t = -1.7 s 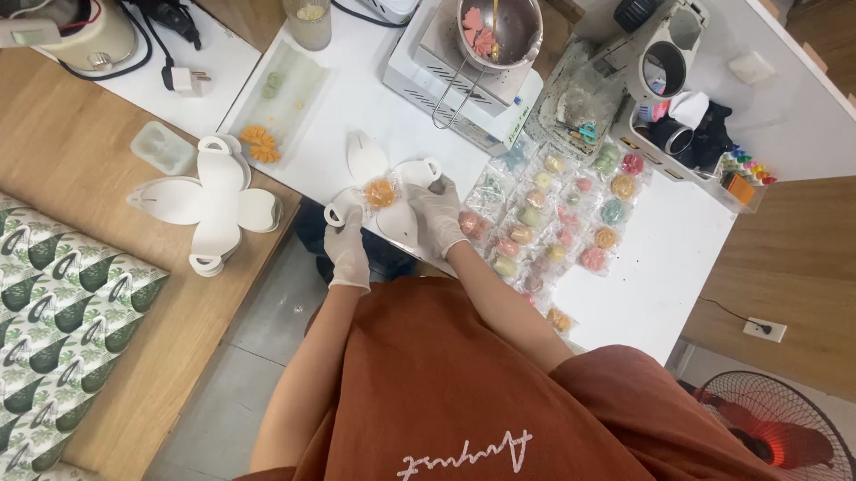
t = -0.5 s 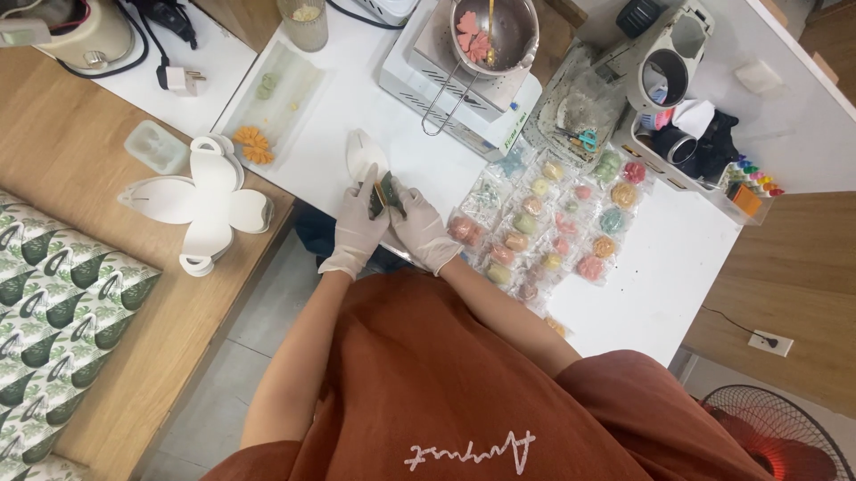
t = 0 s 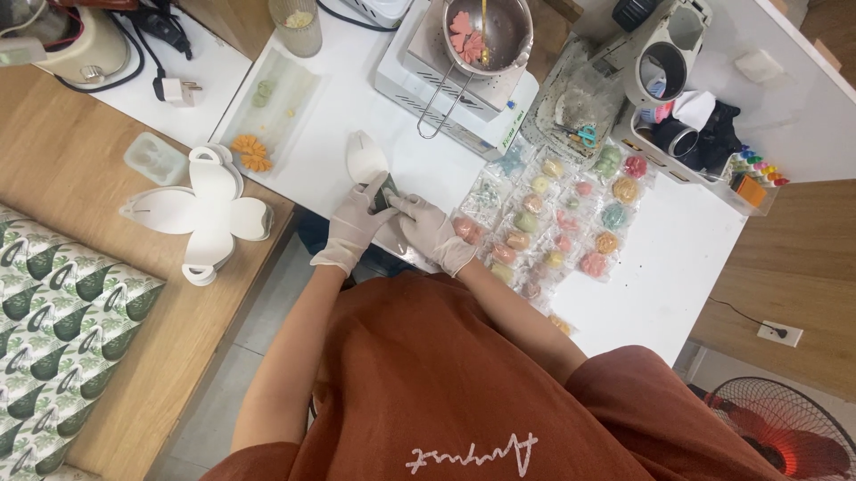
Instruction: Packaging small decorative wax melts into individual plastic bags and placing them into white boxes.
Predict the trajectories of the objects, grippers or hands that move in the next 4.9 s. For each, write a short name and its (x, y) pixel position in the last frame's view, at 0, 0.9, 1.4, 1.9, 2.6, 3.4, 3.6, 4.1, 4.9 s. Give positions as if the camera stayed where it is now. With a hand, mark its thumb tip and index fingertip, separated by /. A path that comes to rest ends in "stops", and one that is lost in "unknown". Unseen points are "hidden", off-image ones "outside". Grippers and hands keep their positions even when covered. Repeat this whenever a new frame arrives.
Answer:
white and green leaf-print folding box: (383, 195) (395, 205) (391, 207) (397, 205) (395, 206) (382, 210) (382, 210) (393, 209) (407, 209)
left hand: (393, 212)/(383, 173) (388, 209)/(382, 209) (371, 242)/(338, 207) (394, 213)/(387, 187) (392, 210)/(387, 203) (374, 227)/(358, 206) (360, 238)/(345, 228) (370, 217)/(373, 203) (405, 216)/(399, 210)
right hand: (404, 216)/(387, 192) (406, 211)/(400, 201) (408, 210)/(403, 204) (408, 212)/(399, 199) (406, 202)/(407, 190) (384, 225)/(379, 193) (386, 201)/(383, 181) (406, 215)/(403, 204) (418, 206)/(415, 192)

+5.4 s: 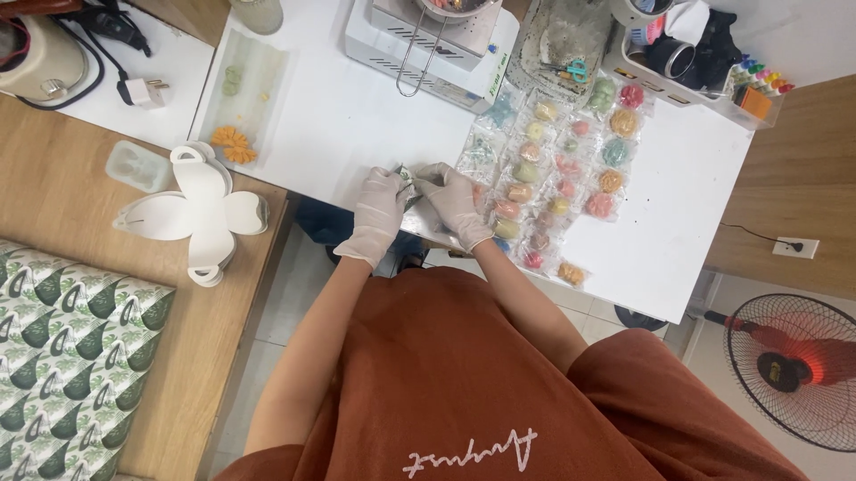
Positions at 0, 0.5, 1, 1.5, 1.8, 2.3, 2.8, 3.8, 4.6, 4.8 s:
white and green leaf-print folding box: (405, 184) (395, 191) (390, 189) (231, 333) (126, 444) outside outside (104, 476) stops
white and green leaf-print folding box: (206, 214) (206, 214) (206, 214) (206, 214) (206, 214) (206, 214) (206, 214) (206, 214) (193, 190) (186, 200)
left hand: (404, 192)/(402, 182) (398, 209)/(379, 199) (375, 268)/(362, 269) (266, 350)/(265, 336) outside outside outside outside outside (98, 475)/outside
right hand: (417, 183)/(420, 175) (410, 195)/(401, 180) (399, 186)/(394, 182) (252, 321)/(238, 316) (142, 428)/(132, 426) outside/(102, 476) (104, 470)/(102, 465) (147, 394)/(138, 373) (202, 270)/(179, 255) (180, 278)/(167, 265)

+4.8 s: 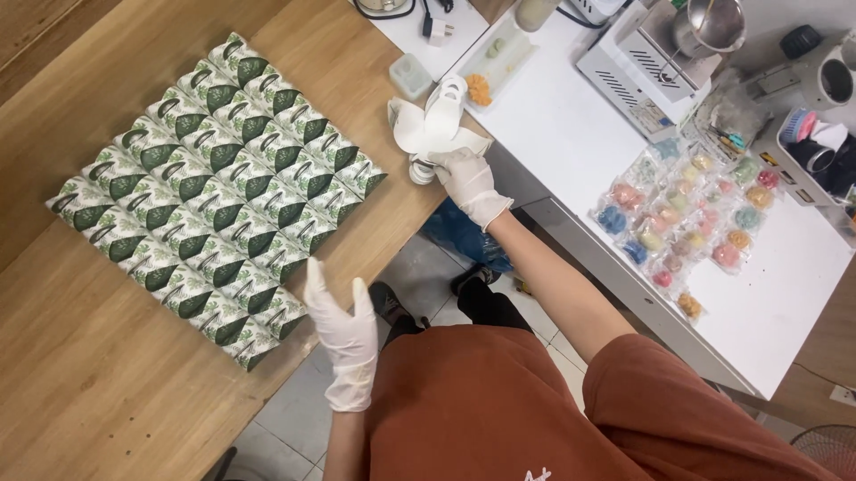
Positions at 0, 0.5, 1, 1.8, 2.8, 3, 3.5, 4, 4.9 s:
white and green leaf-print folding box: (436, 131) (514, 128) (550, 160) (538, 175) (538, 175) (538, 175) (538, 175) (538, 175) (535, 183)
bagged golden-orange wax melt: (689, 305) (689, 305) (689, 305) (695, 321) (725, 299) (698, 215) (560, 166) (547, 166) (538, 179)
left hand: (358, 281)/(309, 258) (510, 234)/(505, 219) (596, 227)/(586, 222) (676, 274)/(664, 274) (613, 250)/(604, 248) (600, 241)/(590, 240) (558, 203)/(547, 203) (551, 211)/(545, 213) (543, 174)/(531, 177)
right hand: (436, 171)/(430, 159) (571, 173)/(571, 160) (598, 193)/(599, 182) (734, 320)/(741, 336) (739, 289)/(765, 299) (727, 209)/(726, 199) (573, 164)/(568, 146) (554, 161)/(553, 140) (569, 172)/(574, 164)

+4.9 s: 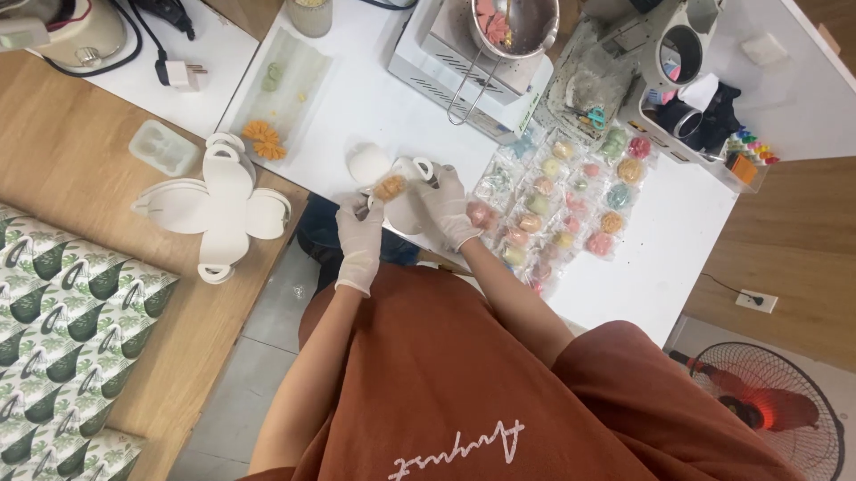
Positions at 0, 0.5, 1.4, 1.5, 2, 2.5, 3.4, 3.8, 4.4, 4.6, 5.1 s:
white and green leaf-print folding box: (391, 190) (402, 185) (403, 184) (402, 188) (403, 192) (402, 193) (411, 191) (408, 190) (410, 183) (406, 182) (418, 188)
bagged golden-orange wax melt: (389, 188) (407, 182) hidden hidden hidden hidden hidden hidden hidden (410, 184) (419, 176)
left hand: (379, 201)/(369, 202) (405, 202)/(395, 174) (409, 202)/(402, 167) (398, 197)/(390, 188) (397, 201)/(383, 170) (397, 211)/(384, 189) (403, 201)/(409, 174) (363, 192)/(368, 179) (374, 191)/(370, 186) (373, 189)/(368, 182) (391, 193)/(387, 190)
right hand: (414, 186)/(422, 170) (414, 193)/(419, 175) (413, 204)/(412, 195) (417, 198)/(414, 189) (415, 203)/(412, 193) (417, 206)/(412, 195) (420, 194)/(415, 186) (422, 192)/(417, 184) (426, 183)/(424, 174) (441, 172)/(449, 161) (418, 196)/(409, 174)

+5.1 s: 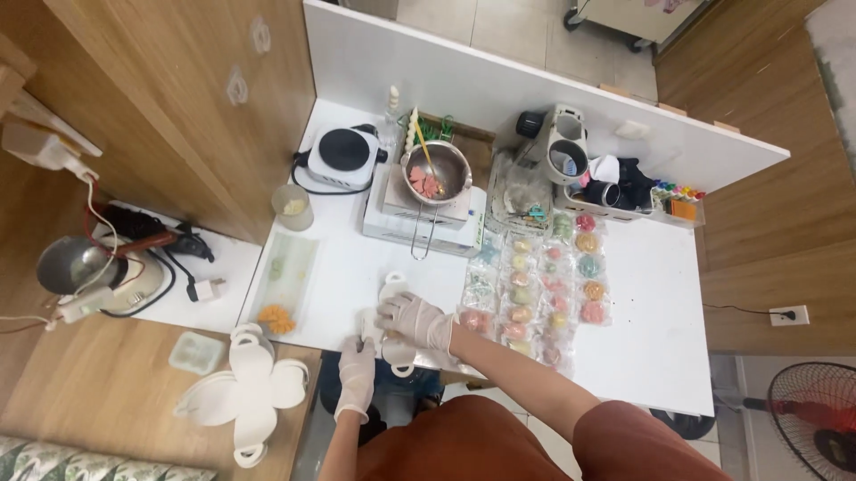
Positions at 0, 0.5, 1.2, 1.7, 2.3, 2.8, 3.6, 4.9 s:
white and green leaf-print folding box: (395, 326) (392, 323) (368, 390) (390, 440) (419, 409) (407, 379) hidden hidden
bagged golden-orange wax melt: (388, 317) (395, 309) (362, 291) stops
white and green leaf-print folding box: (251, 394) (251, 394) (251, 394) (251, 394) (251, 394) (251, 394) (251, 394) (137, 443)
left hand: (369, 340)/(366, 338) (366, 342)/(363, 335) (333, 409)/(326, 398) (375, 474)/(351, 456) (394, 424)/(385, 413) (382, 407)/(376, 398) (398, 412)/(398, 415) (104, 480)/outside
right hand: (391, 333)/(377, 318) (395, 320)/(392, 307) (362, 350)/(359, 322) (399, 421)/(387, 444) (418, 405)/(417, 405) (413, 372)/(409, 364) (391, 390)/(383, 395) (374, 327)/(372, 324)

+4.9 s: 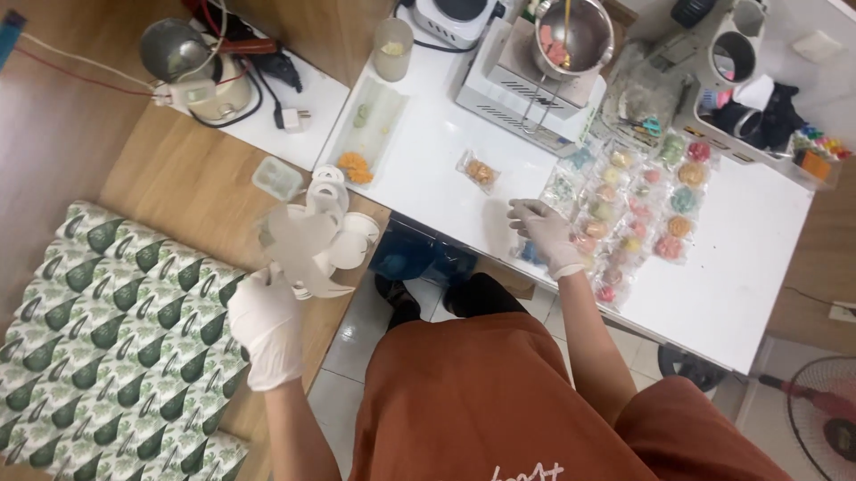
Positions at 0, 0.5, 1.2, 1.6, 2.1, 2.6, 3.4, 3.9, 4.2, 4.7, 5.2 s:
bagged golden-orange wax melt: (479, 171) (480, 170) (526, 186) (499, 220) (458, 189) (468, 182) (451, 195) (454, 196) (464, 198) stops
white and green leaf-print folding box: (302, 244) (403, 200) (468, 180) (461, 179) (461, 179) (458, 186) (456, 191) (463, 191) (475, 193) stops
left hand: (277, 266)/(278, 280) (374, 226)/(377, 228) (493, 186)/(455, 167) (501, 222)/(492, 218) (440, 236)/(422, 236) (437, 209)/(440, 225) (440, 229)/(432, 222) (453, 203)/(427, 187) (465, 207)/(453, 174) (470, 212)/(454, 186) (466, 211)/(456, 184)
right hand: (519, 206)/(513, 204) (484, 173)/(501, 162) (536, 199)/(542, 179) (513, 219)/(502, 208) (464, 186)/(463, 162) (471, 184)/(467, 156) (462, 185)/(473, 159) (476, 190)/(481, 173) (486, 197)/(488, 176) (481, 207)/(487, 176) (482, 211)/(482, 177)

